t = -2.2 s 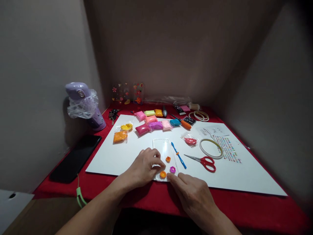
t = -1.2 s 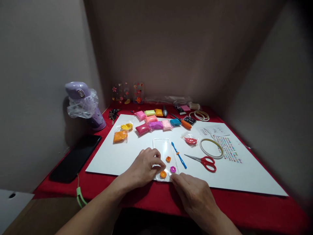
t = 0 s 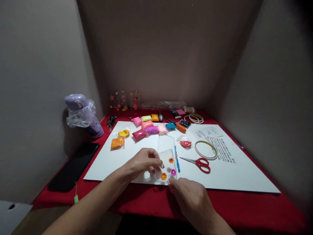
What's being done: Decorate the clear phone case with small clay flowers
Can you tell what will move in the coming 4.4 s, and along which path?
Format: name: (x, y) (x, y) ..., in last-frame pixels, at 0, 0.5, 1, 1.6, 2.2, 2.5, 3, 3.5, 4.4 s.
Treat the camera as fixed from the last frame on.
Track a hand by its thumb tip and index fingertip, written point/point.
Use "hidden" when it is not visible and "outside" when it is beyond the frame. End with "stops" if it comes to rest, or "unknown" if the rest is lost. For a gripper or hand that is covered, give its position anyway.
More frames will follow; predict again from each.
clear phone case: (167, 161) (158, 145) stops
left hand: (166, 162)/(159, 163) (158, 146)/(151, 148) (156, 144)/(151, 149) (156, 145)/(151, 150) stops
right hand: (176, 185)/(170, 185) (173, 163)/(171, 164) (173, 165)/(168, 158) (172, 166)/(166, 158) stops

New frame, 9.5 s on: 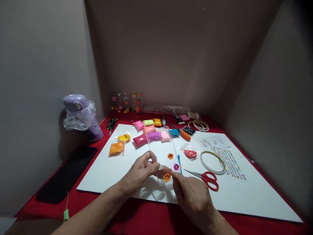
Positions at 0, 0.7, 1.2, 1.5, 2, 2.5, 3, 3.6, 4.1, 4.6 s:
right hand: (175, 179)/(172, 173) (172, 180)/(171, 175) (172, 182)/(171, 179) (174, 180)/(173, 174) (173, 180)/(171, 175) (173, 181)/(171, 180) (175, 180)/(174, 178) (174, 172)/(176, 176) (173, 178)/(172, 177) (171, 177)/(172, 178)

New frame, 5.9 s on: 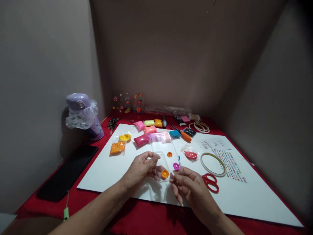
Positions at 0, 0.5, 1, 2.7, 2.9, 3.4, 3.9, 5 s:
clear phone case: (164, 156) (169, 157) (168, 159) (167, 157) (166, 156) (169, 157) (171, 159) (161, 167)
left hand: (160, 155)/(157, 159) (161, 177)/(166, 177) (164, 176)/(166, 177) (160, 171)/(163, 173) (160, 168)/(162, 170) (122, 127)/(122, 128) (128, 121)/(130, 122) (150, 144)/(151, 144)
right hand: (174, 174)/(173, 179) (171, 177)/(169, 180) (169, 180)/(168, 185) (170, 181)/(167, 184) (170, 180)/(166, 183) (170, 179)/(169, 187) (173, 176)/(170, 179) (174, 172)/(173, 163)

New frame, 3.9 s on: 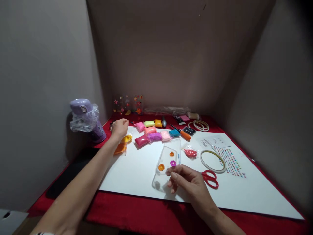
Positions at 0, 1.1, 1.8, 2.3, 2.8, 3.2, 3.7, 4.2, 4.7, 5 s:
clear phone case: (169, 157) (161, 165) stops
tiny orange clay flower: hidden hidden (178, 166) (178, 167) (178, 166) (178, 165) (170, 171) (168, 173) (166, 176) (164, 178)
blue sculpting tool: (179, 159) (179, 159) (179, 159) (179, 159) (177, 169) (177, 166) (173, 163) stops
left hand: (128, 123)/(131, 123) (149, 143)/(150, 144) (152, 145)/(148, 151) (152, 146)/(150, 151) (152, 147)/(150, 152) (152, 148)/(150, 152) (157, 154)/(155, 158) stops
right hand: (171, 172)/(169, 175) (173, 170)/(173, 161) (186, 166)/(184, 164) (181, 164)/(182, 166) (182, 163)/(183, 167) (179, 165)/(181, 168) (172, 170)/(173, 175) (168, 174)/(166, 176) (167, 174)/(163, 176) (172, 177)/(164, 179)

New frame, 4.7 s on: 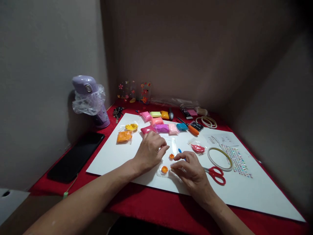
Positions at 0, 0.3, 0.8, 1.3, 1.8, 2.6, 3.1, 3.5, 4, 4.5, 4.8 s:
tiny orange clay flower: (177, 169) (176, 171) (172, 170) (172, 169) (171, 170) (171, 171) (170, 171) (170, 171) hidden hidden hidden
left hand: (168, 146)/(165, 150) (168, 146)/(165, 150) (167, 145)/(165, 150) (167, 146)/(165, 150) (166, 146)/(164, 150) (166, 145)/(164, 150) (166, 146)/(164, 150) (166, 146)/(164, 150) (166, 146)/(165, 151) (160, 151)/(161, 152) (153, 147)/(157, 150)
right hand: (177, 167)/(172, 169) (184, 171)/(176, 173) (180, 173)/(172, 172) (180, 169)/(172, 171) (178, 168)/(170, 172) (181, 176)/(173, 173) (180, 178)/(173, 175) (179, 178)/(171, 175) (176, 175)/(170, 173) stops

